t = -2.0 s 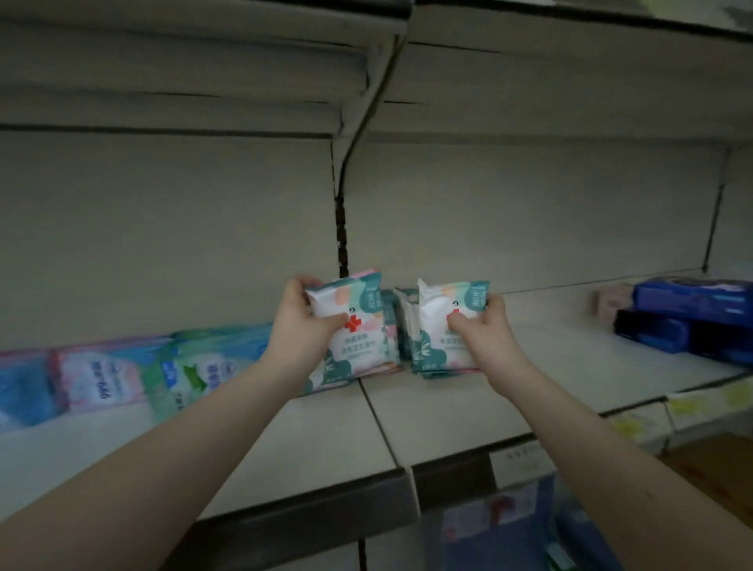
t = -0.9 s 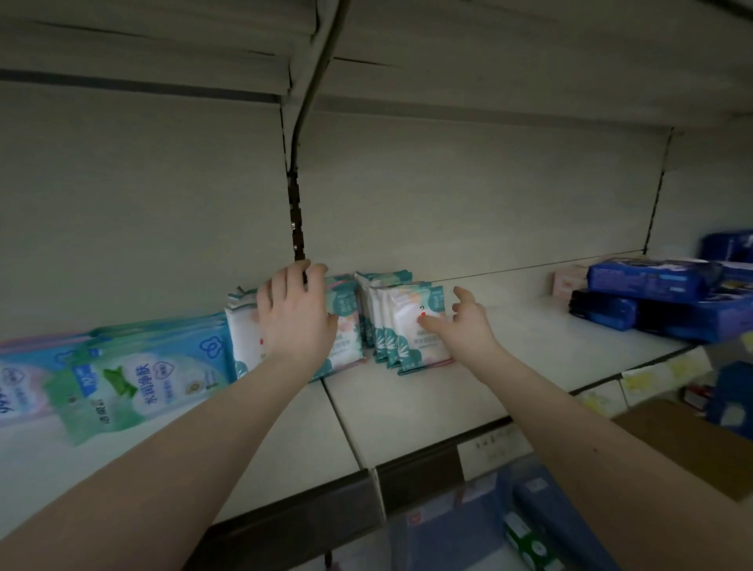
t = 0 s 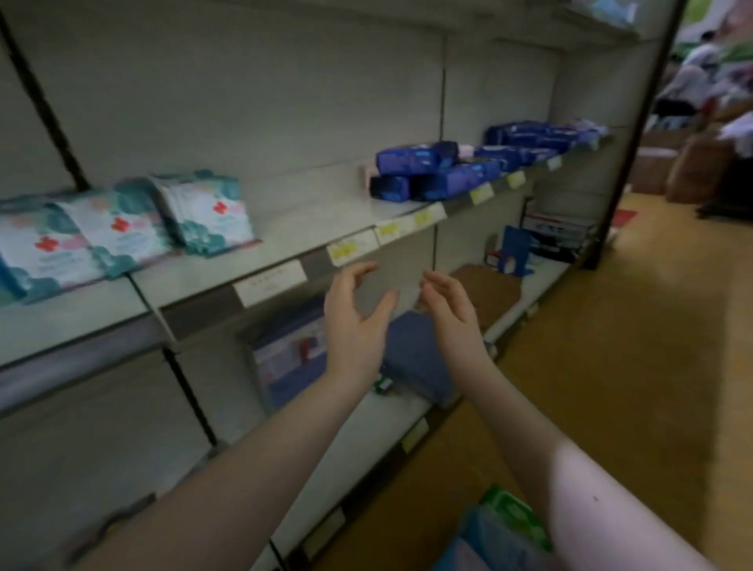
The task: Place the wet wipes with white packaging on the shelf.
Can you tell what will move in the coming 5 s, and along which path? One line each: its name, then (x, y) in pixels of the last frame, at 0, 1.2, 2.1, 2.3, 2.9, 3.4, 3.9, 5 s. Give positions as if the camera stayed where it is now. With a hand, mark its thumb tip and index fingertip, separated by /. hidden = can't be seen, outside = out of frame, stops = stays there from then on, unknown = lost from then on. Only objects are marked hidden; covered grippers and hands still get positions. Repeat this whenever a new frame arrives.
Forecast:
white and teal wet wipes pack: hidden hidden outside (566, 551) (418, 407) (218, 250) (14, 229) (49, 255)
white and teal wet wipes pack: hidden hidden hidden hidden (467, 434) (318, 274) (177, 224) (156, 240)
left hand: (395, 286)/(382, 266) outside (572, 561)/(600, 562) (555, 534)/(604, 541) (414, 409)/(431, 399) (206, 244)/(212, 230) outside (40, 231)/(7, 193)
right hand: (425, 285)/(422, 272) outside outside outside (489, 420)/(488, 412) (303, 264)/(321, 239) (138, 208)/(157, 183) (126, 212)/(136, 166)

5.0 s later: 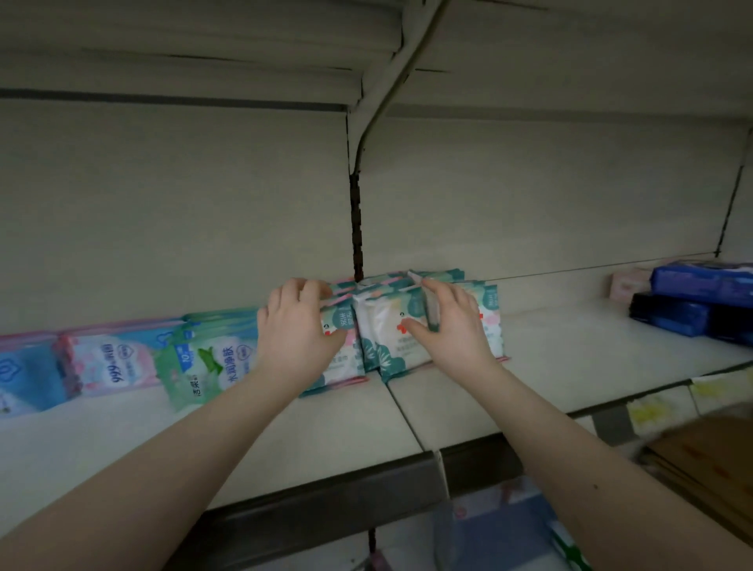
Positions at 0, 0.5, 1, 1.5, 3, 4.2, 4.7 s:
white and teal wet wipes pack: (400, 333) (385, 319) (385, 319) (385, 319) (385, 319) (385, 319) hidden
white and teal wet wipes pack: hidden hidden hidden hidden outside outside (466, 355)
white and teal wet wipes pack: hidden hidden hidden hidden hidden outside (618, 389)
left hand: (339, 324)/(326, 287) (503, 397)/(470, 350) outside outside outside outside (465, 347)/(463, 323)
right hand: (405, 315)/(422, 271) (563, 387)/(572, 346) outside unknown

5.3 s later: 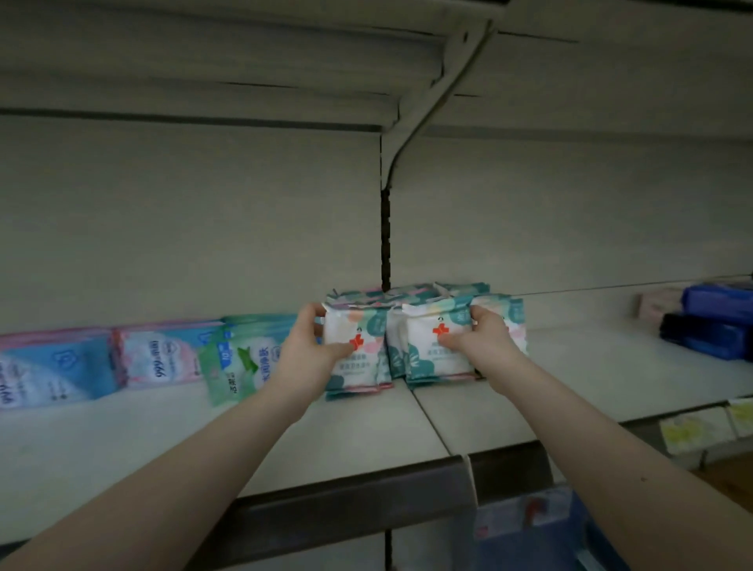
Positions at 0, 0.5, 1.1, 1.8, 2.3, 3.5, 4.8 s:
white and teal wet wipes pack: (355, 350) (355, 359) (376, 368) (399, 437) stops
left hand: (355, 340)/(338, 318) (352, 350)/(312, 314) (400, 342)/(367, 292) (744, 527)/(721, 473) outside unknown
right hand: (437, 336)/(450, 310) (432, 339)/(458, 317) (477, 335)/(488, 318) outside unknown

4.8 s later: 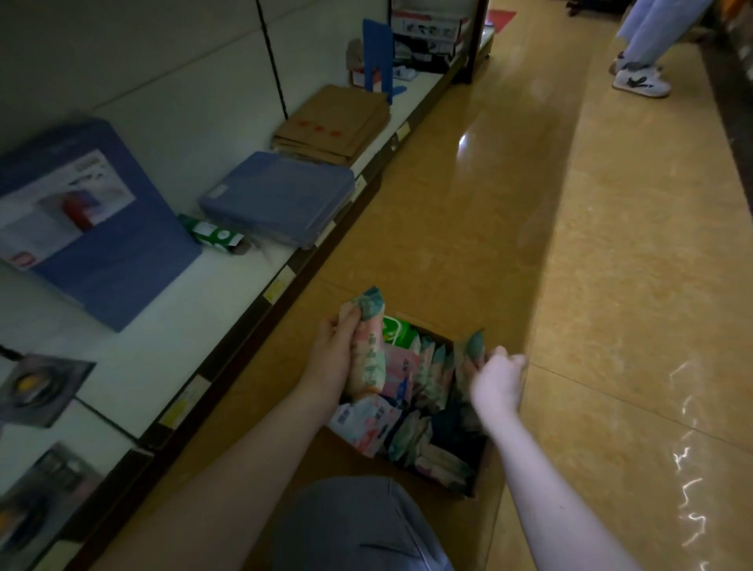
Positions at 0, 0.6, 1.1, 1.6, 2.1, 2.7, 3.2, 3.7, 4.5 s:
white and teal wet wipes pack: (367, 343) (143, 215) hidden hidden hidden hidden hidden hidden hidden
white and teal wet wipes pack: (472, 367) (287, 188) outside outside outside outside outside outside outside
left hand: (357, 305)/(361, 314) (159, 198)/(153, 191) unknown
right hand: (486, 363)/(491, 361) (304, 173)/(309, 157) outside outside outside outside outside outside outside

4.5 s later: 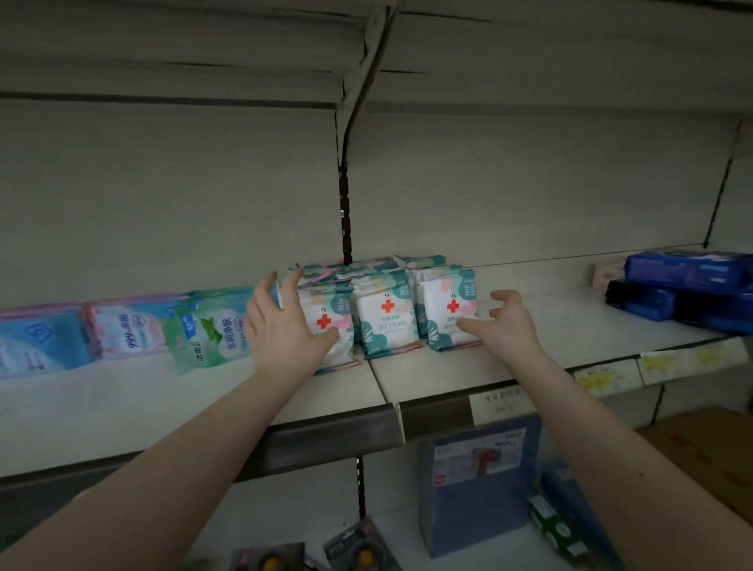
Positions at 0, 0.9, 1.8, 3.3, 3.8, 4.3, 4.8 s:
white and teal wet wipes pack: (327, 326) hidden hidden hidden (354, 379) hidden hidden
white and teal wet wipes pack: hidden hidden hidden outside (582, 443) (355, 318) (323, 315)
white and teal wet wipes pack: hidden hidden hidden outside outside (482, 329) (396, 312)
left hand: (333, 326)/(299, 269) outside outside outside (635, 517)/(608, 480) (346, 334)/(319, 293) (312, 325)/(291, 281)
right hand: (456, 320)/(491, 291) outside unknown

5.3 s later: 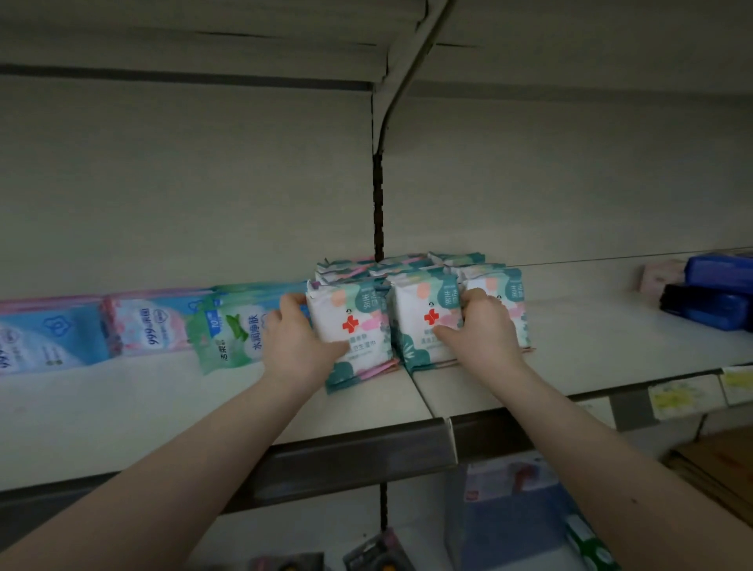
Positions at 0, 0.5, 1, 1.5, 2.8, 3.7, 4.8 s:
white and teal wet wipes pack: (352, 332) (360, 336) (329, 315) (329, 315) hidden hidden hidden
left hand: (350, 344)/(308, 300) (353, 343)/(316, 281) (449, 334)/(403, 289) outside unknown
right hand: (434, 324)/(458, 297) (438, 335)/(466, 295) (499, 328)/(520, 302) outside unknown

